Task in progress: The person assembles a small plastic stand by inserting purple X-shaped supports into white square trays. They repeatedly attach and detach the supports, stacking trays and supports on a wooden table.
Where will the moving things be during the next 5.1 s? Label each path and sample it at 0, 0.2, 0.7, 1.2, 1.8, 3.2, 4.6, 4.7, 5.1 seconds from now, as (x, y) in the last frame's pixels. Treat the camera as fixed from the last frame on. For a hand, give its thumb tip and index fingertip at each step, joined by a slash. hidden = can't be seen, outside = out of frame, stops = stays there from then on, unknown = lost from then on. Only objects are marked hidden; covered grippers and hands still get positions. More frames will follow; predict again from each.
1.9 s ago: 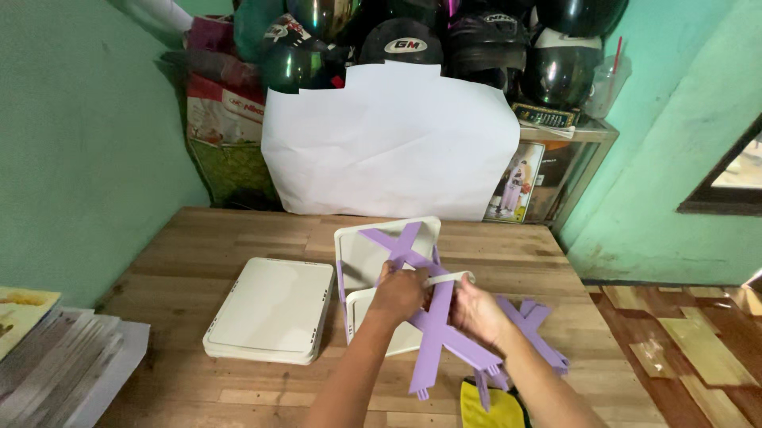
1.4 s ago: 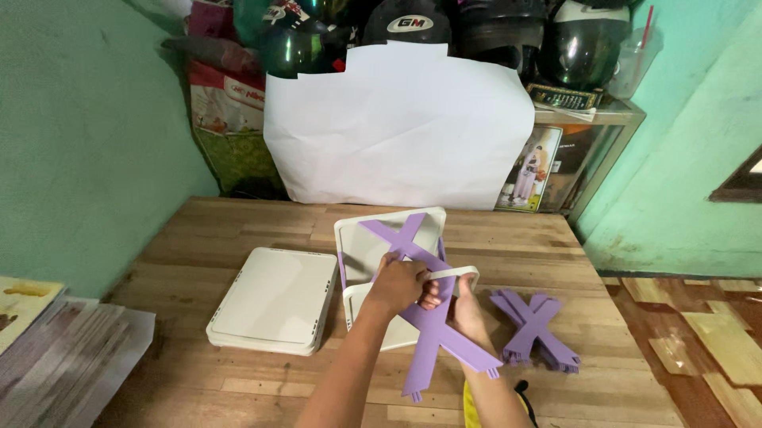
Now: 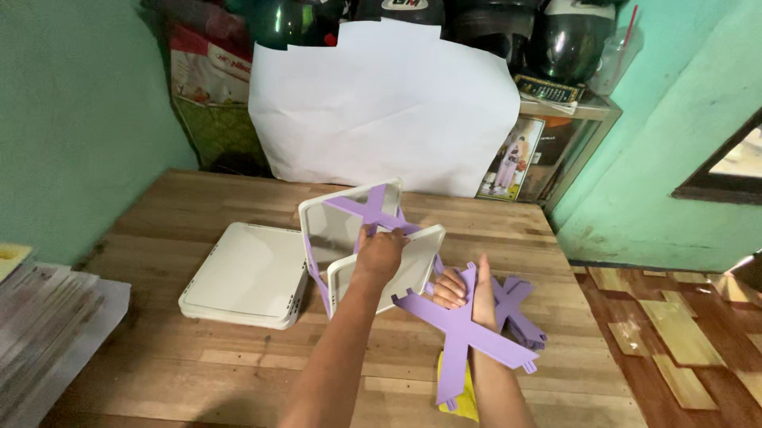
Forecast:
white tray stand with purple cross supports: (367, 247) (369, 250) (372, 256) (372, 256) (372, 256) (374, 254) (393, 259) stops
purple X-shaped support: (458, 327) (471, 327) (493, 338) (534, 269) (545, 286) (507, 308) hidden hidden (506, 304)
purple X-shaped support: hidden hidden (462, 307) (462, 307) (462, 307) (458, 310) (456, 278) stops
left hand: (406, 239)/(398, 241) (413, 242)/(405, 226) (449, 300)/(455, 308) (508, 308)/(500, 294) (474, 295)/(478, 282) (395, 266)/(389, 247) (358, 305)/(350, 294) (357, 295)/(339, 275) (401, 252)/(395, 240)
right hand: (487, 254)/(468, 291) (495, 251)/(482, 287) (507, 265)/(482, 286) (532, 315)/(516, 306) (545, 316)/(562, 314) (484, 314)/(484, 310) (476, 297)/(491, 285) (477, 290)/(494, 275) (417, 270)/(427, 249)

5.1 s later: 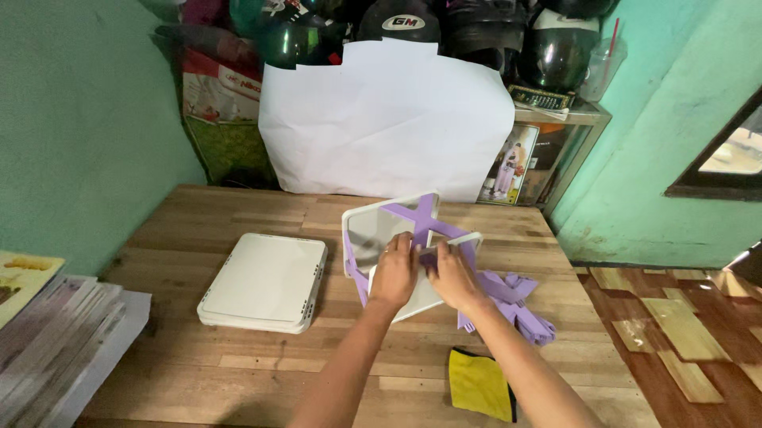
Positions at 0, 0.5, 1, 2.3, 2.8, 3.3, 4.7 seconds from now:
purple X-shaped support: (469, 275) (471, 275) (473, 275) (471, 283) (458, 289) (453, 297) (493, 319)
left hand: (415, 249)/(409, 239) (405, 266)/(405, 260) (407, 265)/(405, 261) (441, 251)/(439, 230) (442, 255)/(448, 249) (453, 250)/(449, 255) (461, 251)/(456, 234)
right hand: (430, 267)/(439, 247) (419, 264)/(436, 255) (417, 263)/(436, 258) (481, 243)/(475, 256) (486, 242)/(463, 263) (484, 254)/(453, 258) (501, 263)/(499, 282)

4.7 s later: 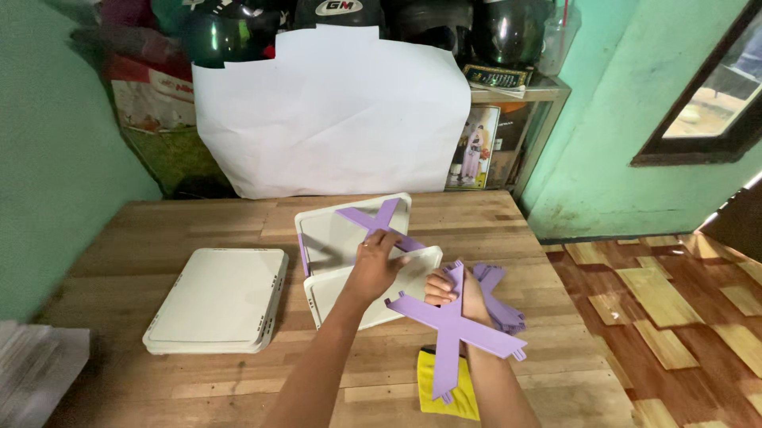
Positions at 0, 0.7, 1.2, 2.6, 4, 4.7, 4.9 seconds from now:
white tray stand with purple cross supports: (363, 262) (361, 265) (361, 265) (361, 265) (369, 265) (378, 272) (380, 279)
purple X-shaped support: (450, 323) (504, 279) (503, 265) (477, 294) (482, 295) (489, 290) (489, 290)
left hand: (408, 255)/(402, 237) (468, 313)/(466, 308) (502, 318)/(491, 304) (492, 331)/(456, 301) (392, 288)/(376, 258) (384, 313)/(371, 314) (402, 338)/(390, 323)
right hand: (455, 261)/(454, 282) (518, 294)/(497, 290) (508, 298)/(511, 295) (498, 330)/(509, 300) (481, 312)/(494, 291) (395, 300)/(402, 291) (396, 297)/(419, 278)

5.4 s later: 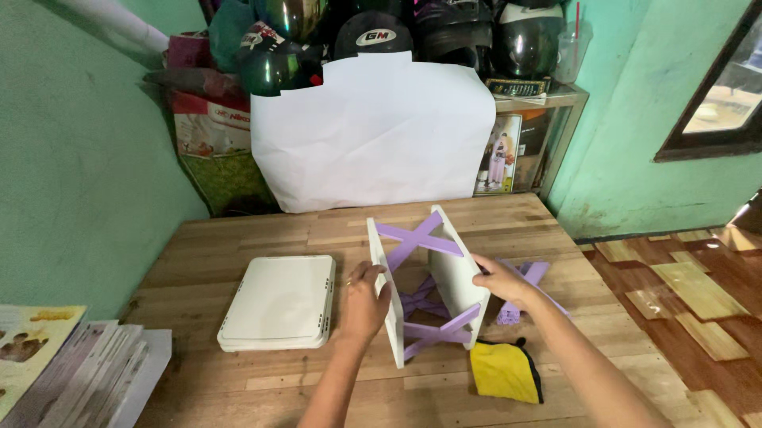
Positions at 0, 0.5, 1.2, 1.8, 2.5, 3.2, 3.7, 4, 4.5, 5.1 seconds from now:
white tray stand with purple cross supports: (426, 283) (424, 306) (416, 291) (424, 285) (426, 281) (433, 280) (432, 282) (437, 281) (434, 245) (434, 269)
left hand: (387, 286)/(383, 268) (383, 285)/(363, 276) (386, 288)/(369, 294) (385, 286)/(378, 278) (355, 274)/(361, 269) (354, 273)/(359, 269) (355, 269)/(355, 271) (380, 261)/(366, 252) (376, 284)/(373, 269) (371, 303)/(368, 285)
right hand: (473, 283)/(463, 258) (476, 259)/(461, 237) (410, 284)/(407, 277) (427, 254)/(415, 232) (360, 269)/(381, 249) (357, 268)/(381, 252) (402, 246)/(417, 229) (404, 262)/(424, 256) (398, 296)/(410, 278) (391, 251)/(392, 272)

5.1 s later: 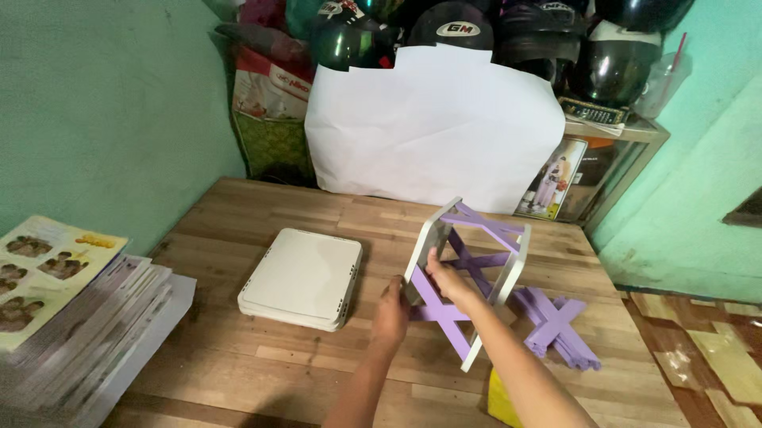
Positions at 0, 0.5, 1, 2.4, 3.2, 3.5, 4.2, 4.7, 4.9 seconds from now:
white tray stand with purple cross supports: (466, 278) (466, 278) (465, 278) (448, 290) (461, 279) (466, 252) (460, 262) (457, 275) (460, 275)
left hand: (401, 298)/(401, 279) (401, 294)/(399, 277) (404, 293)/(407, 287) (388, 311)/(389, 297) (405, 261)/(403, 249) (398, 277)/(398, 255) (394, 273)/(395, 254) (404, 264)/(403, 250) (409, 259)/(407, 250)
right hand: (432, 250)/(426, 272) (425, 248)/(412, 287) (420, 249)/(413, 290) (433, 280)/(436, 269) (491, 272)/(488, 278) (493, 273)/(518, 243) (494, 271)/(495, 266) (479, 242)/(501, 222) (419, 249)/(433, 226)

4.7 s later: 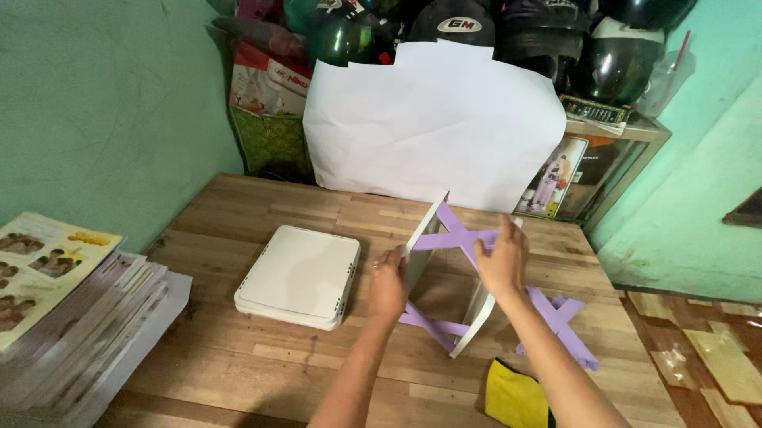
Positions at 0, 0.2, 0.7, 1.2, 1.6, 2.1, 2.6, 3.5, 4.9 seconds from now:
left hand: (403, 259)/(401, 246) (407, 255)/(405, 246) (412, 250)/(404, 245) (407, 255)/(405, 257) (408, 255)/(404, 255) (408, 254)/(403, 256) (405, 256)/(403, 257) (406, 263)/(402, 261) (386, 315)/(389, 298)
right hand: (479, 238)/(500, 218) (418, 244)/(432, 222) (410, 243)/(430, 216) (412, 244)/(431, 221) (411, 246)/(432, 224) (411, 245)/(433, 224) (408, 247)/(433, 227) (505, 238)/(507, 253) (461, 326)/(476, 310)

